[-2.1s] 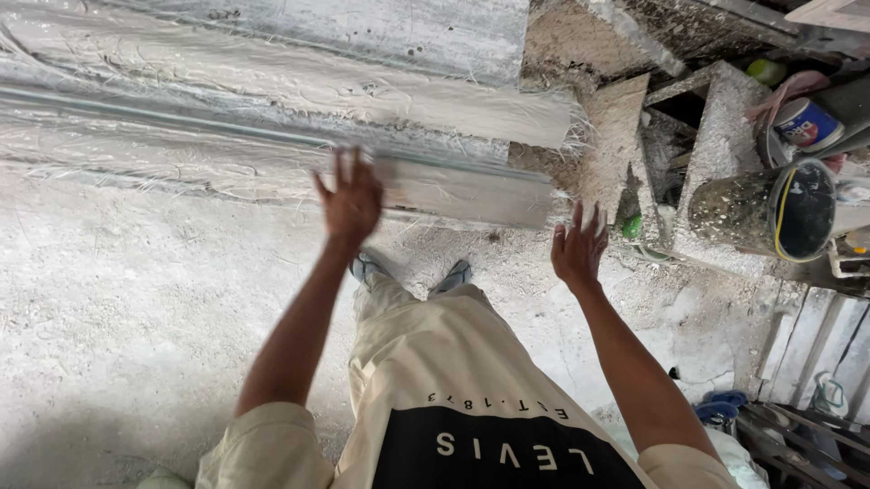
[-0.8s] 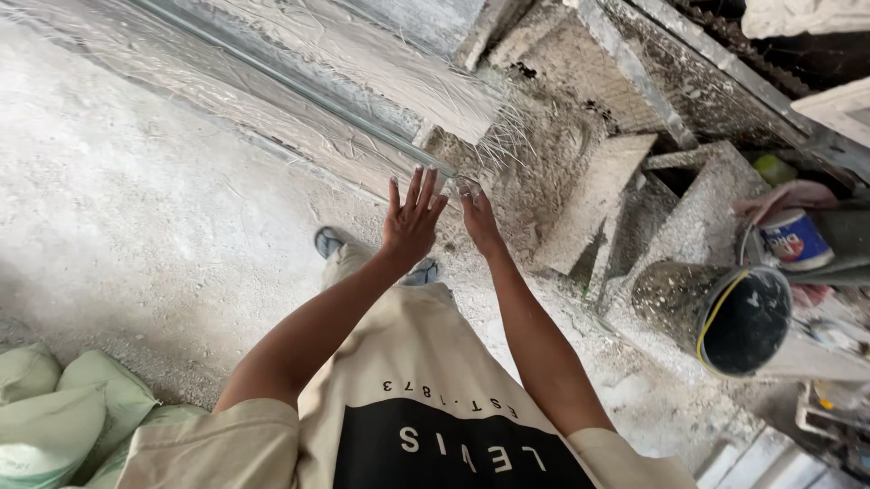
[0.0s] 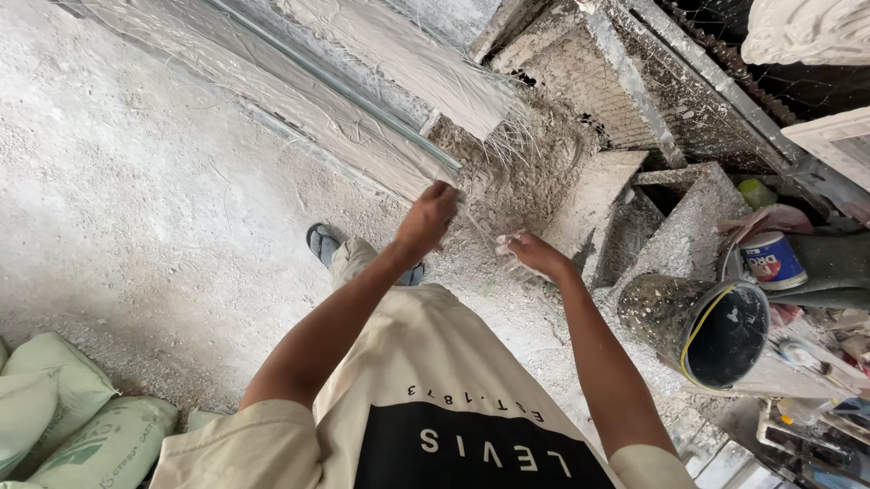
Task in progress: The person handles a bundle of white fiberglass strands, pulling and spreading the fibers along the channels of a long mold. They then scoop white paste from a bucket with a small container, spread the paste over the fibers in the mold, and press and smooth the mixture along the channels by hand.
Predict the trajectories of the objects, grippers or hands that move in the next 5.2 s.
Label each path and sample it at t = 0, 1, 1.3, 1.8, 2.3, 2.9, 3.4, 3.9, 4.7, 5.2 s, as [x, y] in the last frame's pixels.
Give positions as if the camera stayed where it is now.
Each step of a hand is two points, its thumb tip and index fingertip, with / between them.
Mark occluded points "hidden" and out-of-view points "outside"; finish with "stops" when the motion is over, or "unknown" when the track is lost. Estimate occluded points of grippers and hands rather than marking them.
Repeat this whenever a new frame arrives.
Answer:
paste-coated white fiberglass strands: [333, 120] [285, 86] [282, 84] [305, 105] [336, 119] [347, 132] [346, 127] [343, 120] [320, 115] [294, 96]
left hand: [458, 208]/[466, 192] [322, 37]/[304, 13] [453, 211]/[459, 185] [440, 218]/[437, 196] [446, 222]/[446, 199] [431, 236]/[446, 220] [419, 212]/[432, 201] [419, 225]/[406, 195] [409, 203]/[412, 188] [385, 209]/[376, 184]
right hand: [505, 240]/[501, 236] [452, 181]/[455, 154] [455, 185]/[454, 167] [456, 194]/[460, 189] [457, 195]/[467, 185] [457, 195]/[464, 187] [473, 200]/[471, 187] [430, 201]/[426, 152] [431, 185]/[430, 142] [395, 176]/[383, 135]

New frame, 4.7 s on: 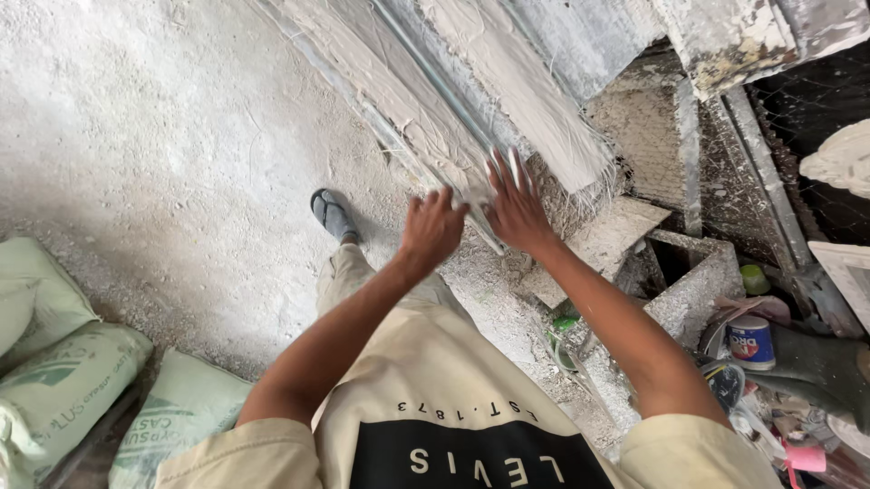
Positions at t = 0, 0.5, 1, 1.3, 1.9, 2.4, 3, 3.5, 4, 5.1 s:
paste-coated white fiberglass strands: [401, 109] [378, 81] [351, 50] [336, 36] [342, 41] [318, 16] outside outside outside outside
left hand: [460, 216]/[465, 201] [433, 213]/[430, 187] [402, 155]/[395, 131] [387, 140]/[380, 109] [374, 131]/[371, 112] [362, 95]/[350, 80] [291, 31]/outside [336, 83]/[326, 59] [319, 65]/[311, 38] outside
right hand: [483, 202]/[494, 160] [450, 184]/[453, 142] [397, 124]/[402, 67] [383, 99]/[378, 38] [407, 143]/[417, 88] [359, 88]/[357, 26] [365, 81]/[372, 17] [343, 67]/outside [359, 65]/[368, 7] outside

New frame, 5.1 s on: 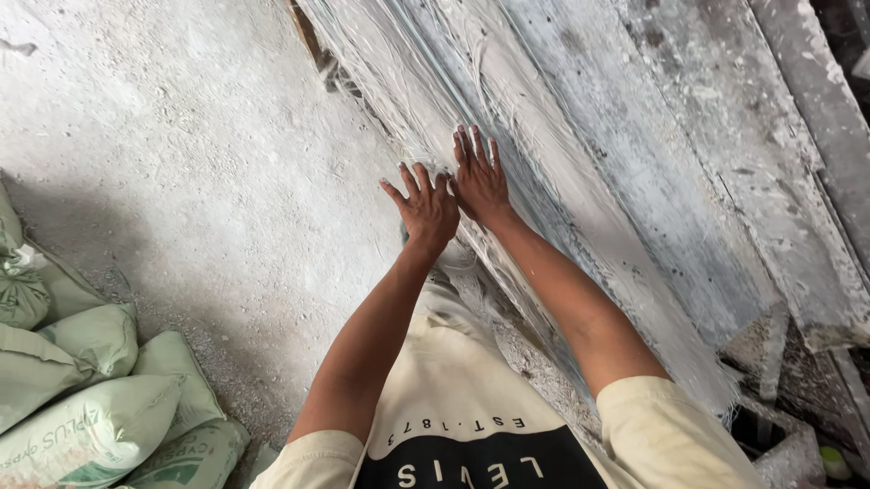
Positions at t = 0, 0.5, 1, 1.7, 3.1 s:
paste-coated white fiberglass strands: [428, 136] [374, 62] [402, 112] [345, 20] outside
left hand: [446, 194]/[439, 172] [371, 77]/[370, 83] [381, 147]/[389, 130] [319, 36]/[321, 9] outside
right hand: [443, 171]/[453, 120] [371, 76]/[382, 16] [427, 173]/[439, 127] [325, 3]/outside outside

